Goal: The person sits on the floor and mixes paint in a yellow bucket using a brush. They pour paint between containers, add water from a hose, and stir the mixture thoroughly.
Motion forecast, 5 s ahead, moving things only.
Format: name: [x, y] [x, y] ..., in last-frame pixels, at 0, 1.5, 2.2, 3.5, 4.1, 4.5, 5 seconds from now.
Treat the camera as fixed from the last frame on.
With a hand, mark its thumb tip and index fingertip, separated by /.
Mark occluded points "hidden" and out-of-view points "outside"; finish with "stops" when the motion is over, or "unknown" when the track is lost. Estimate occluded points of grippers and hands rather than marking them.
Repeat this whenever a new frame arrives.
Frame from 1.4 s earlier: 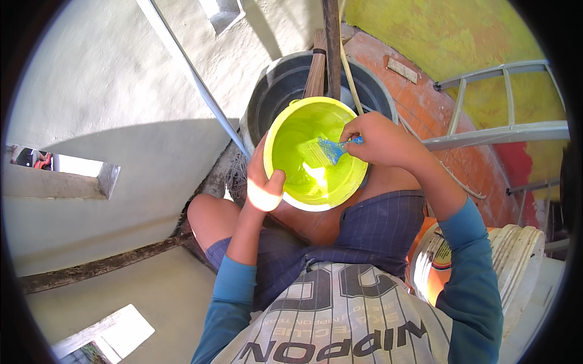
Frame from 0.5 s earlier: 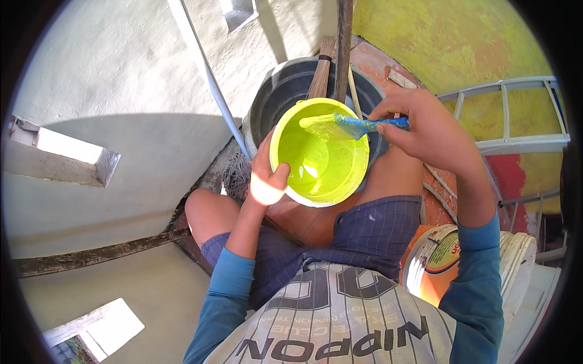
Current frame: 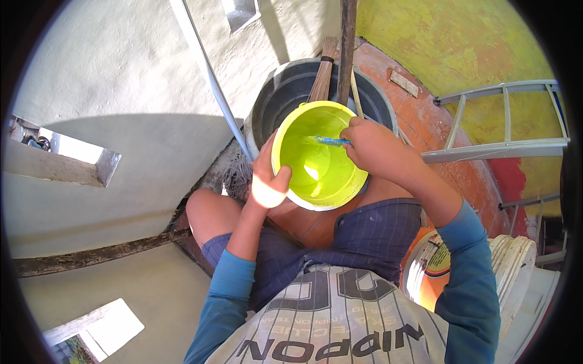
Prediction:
blue-handled paintbrush: [330, 141] [319, 134] [292, 164] [298, 179] [308, 130] [320, 160] [291, 161]
right hand: [353, 145]/[350, 139] [335, 141]/[335, 138] [311, 172]/[310, 169] [316, 189]/[314, 183] [326, 141]/[324, 136] [335, 166]/[333, 162] [306, 168]/[306, 163]

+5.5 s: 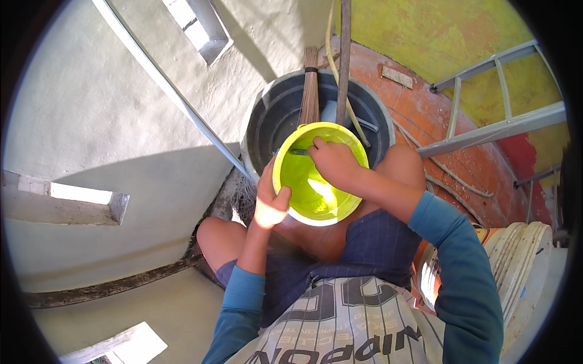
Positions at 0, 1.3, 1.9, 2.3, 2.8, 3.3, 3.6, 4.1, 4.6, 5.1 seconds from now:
yellow paint bucket: [320, 174] [295, 185] [297, 188] [294, 187] [298, 186] stops
blue-handled paintbrush: [299, 152] [288, 199] [281, 167] [299, 167] [278, 200] [287, 160] [305, 180] [293, 197] [278, 183] [308, 195]
left hand: [285, 188]/[282, 154] [259, 201]/[256, 169] [261, 205]/[258, 169] [260, 205]/[257, 170] [263, 203]/[259, 168] stops
right hand: [321, 160]/[317, 155] [304, 210]/[300, 203] [302, 172]/[299, 167] [321, 174]/[320, 169] [299, 205]/[294, 199] [308, 169]/[303, 163] [326, 183]/[323, 178] [311, 203]/[306, 197] [300, 191]/[295, 185] [324, 204]/[322, 199]

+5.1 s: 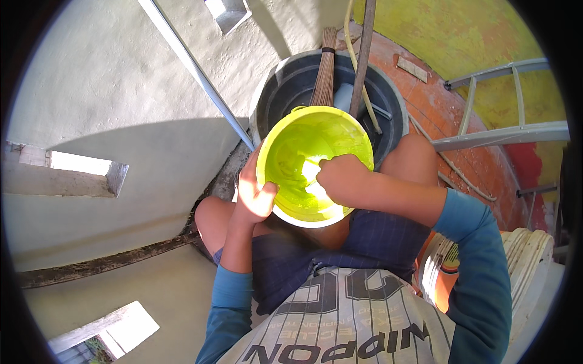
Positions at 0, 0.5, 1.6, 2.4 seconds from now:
blue-handled paintbrush: [318, 175] [314, 163] [303, 173] [336, 146]
left hand: [275, 179]/[272, 143] [275, 180]/[274, 140] [269, 177]/[270, 139] [278, 163]/[273, 132]
right hand: [334, 186]/[332, 181] [338, 165]/[335, 158] [318, 170]/[315, 169] [371, 146]/[365, 141]

